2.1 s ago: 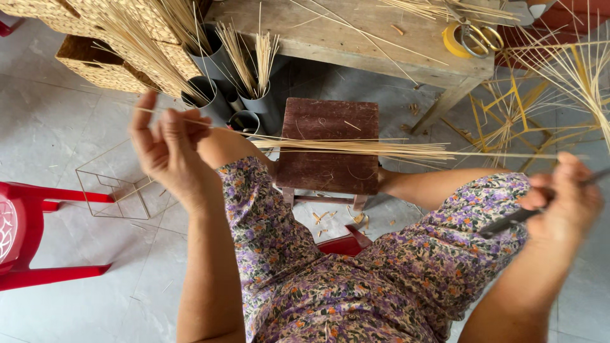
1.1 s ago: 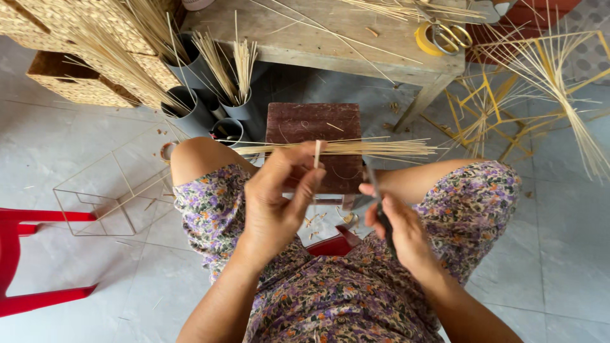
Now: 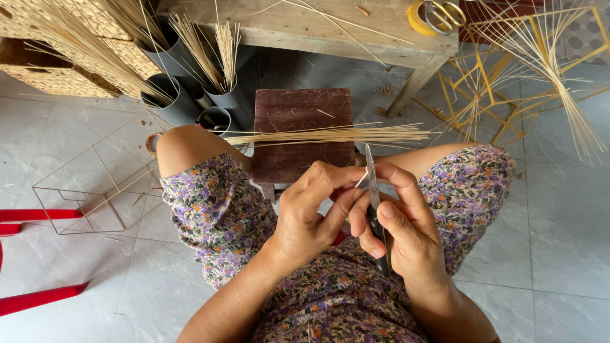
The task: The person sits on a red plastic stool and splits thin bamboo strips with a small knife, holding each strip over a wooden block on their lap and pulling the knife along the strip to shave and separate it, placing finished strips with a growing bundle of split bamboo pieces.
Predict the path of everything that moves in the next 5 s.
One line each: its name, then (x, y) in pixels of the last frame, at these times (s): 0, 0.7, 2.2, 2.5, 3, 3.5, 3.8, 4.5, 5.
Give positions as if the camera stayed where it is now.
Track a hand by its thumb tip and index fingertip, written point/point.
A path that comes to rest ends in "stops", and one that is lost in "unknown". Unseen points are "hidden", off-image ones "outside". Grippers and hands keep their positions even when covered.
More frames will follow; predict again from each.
small black-handled knife: (376, 208) (376, 218) (394, 229) (395, 229) (393, 229) (390, 223) stops
long thin bamboo strip: (358, 183) (357, 188) (328, 195) stops
left hand: (358, 192)/(361, 169) (355, 195)/(359, 182) (356, 205)/(359, 196) stops
right hand: (390, 203)/(372, 167) (391, 212)/(366, 177) (407, 222)/(372, 198) (408, 222)/(375, 200) (404, 225)/(373, 199) (403, 221)/(377, 194) (405, 223)/(375, 197) stops

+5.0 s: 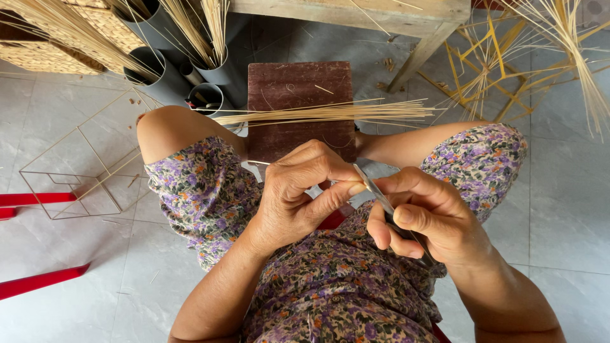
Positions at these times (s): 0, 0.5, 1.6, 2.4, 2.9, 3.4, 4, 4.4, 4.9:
small black-handled knife: (389, 210) (387, 209) (379, 200) (376, 192) (380, 204) (343, 202) (357, 181) (332, 187) (354, 169)
long thin bamboo strip: (331, 180) (331, 182) (341, 180) (333, 170) (343, 171) (332, 160) (353, 115) (330, 111) (355, 105)
left hand: (360, 189)/(357, 181) (360, 193)/(358, 184) (357, 187)/(356, 179) (347, 166)/(335, 137) (345, 183)/(364, 151) (351, 137)/(348, 128) (344, 128)/(345, 125) (344, 64)/(340, 52) (337, 128)/(337, 128)
right hand: (406, 208)/(377, 184) (406, 205)/(381, 186) (394, 194)/(367, 175) (384, 182)/(366, 165) (371, 175)/(350, 163) (322, 179)/(312, 173) (343, 157)/(332, 149) (321, 171)/(313, 165) (345, 146)/(337, 141)

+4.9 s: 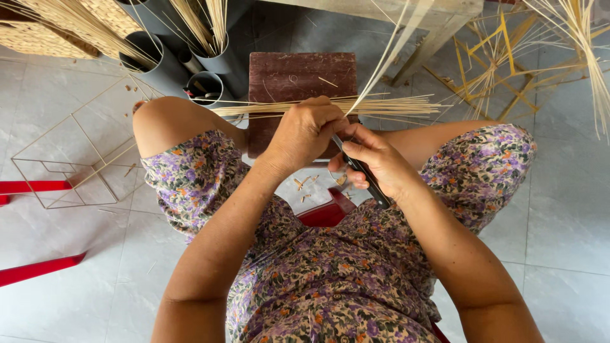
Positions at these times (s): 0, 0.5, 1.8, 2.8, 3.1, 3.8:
small black-handled knife: (356, 166) (344, 184) (371, 107) (430, 74) (414, 85) (400, 107)
long thin bamboo strip: (360, 100) (350, 86) (318, 56) (327, 68) (363, 89) (314, 86)
left hand: (341, 123)/(341, 124) (350, 93)/(349, 97) (318, 45)/(321, 46) (344, 71)/(357, 78) (354, 113)/(364, 117) (323, 120)/(330, 129)
right hand: (348, 142)/(340, 137) (322, 162)/(314, 154) (354, 97)/(345, 92) (412, 65)/(407, 68) (411, 71)/(393, 72) (395, 92)/(394, 72)

